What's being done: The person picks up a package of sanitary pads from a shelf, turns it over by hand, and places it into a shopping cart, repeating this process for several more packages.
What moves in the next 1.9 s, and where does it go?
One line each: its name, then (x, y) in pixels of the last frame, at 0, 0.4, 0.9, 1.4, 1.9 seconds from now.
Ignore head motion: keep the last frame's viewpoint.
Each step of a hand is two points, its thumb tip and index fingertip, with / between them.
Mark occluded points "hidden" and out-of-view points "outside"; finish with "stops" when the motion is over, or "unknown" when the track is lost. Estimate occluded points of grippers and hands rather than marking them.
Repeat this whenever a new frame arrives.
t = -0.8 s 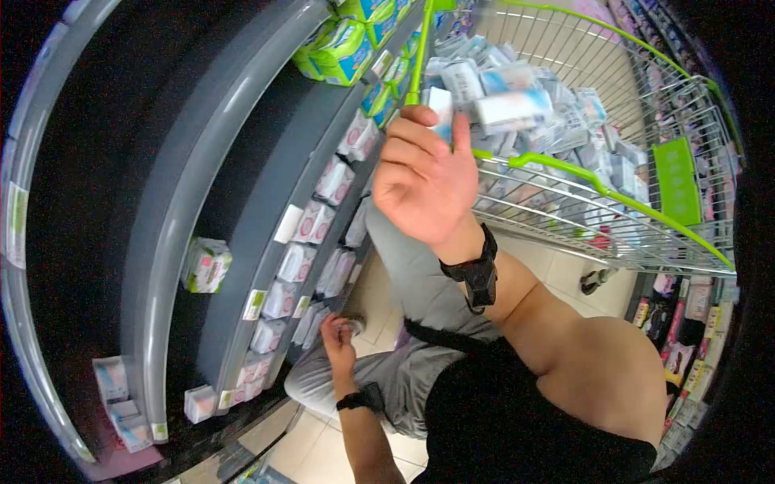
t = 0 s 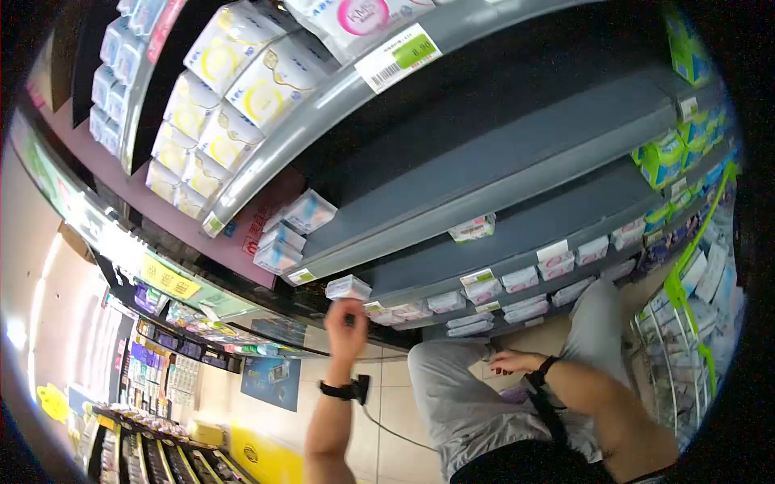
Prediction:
white and blue sanitary pad pack: (310, 211) (311, 209) (389, 208) (486, 350) (520, 322)
left hand: (361, 310)/(361, 308) (306, 220)/(291, 195) (380, 240)/(354, 230) (467, 360)/(466, 343) (516, 352)/(506, 331)
right hand: (489, 368)/(492, 372) (497, 360)/(502, 357) (501, 363)/(508, 359) (501, 352)/(492, 348) (528, 325)/(528, 312)

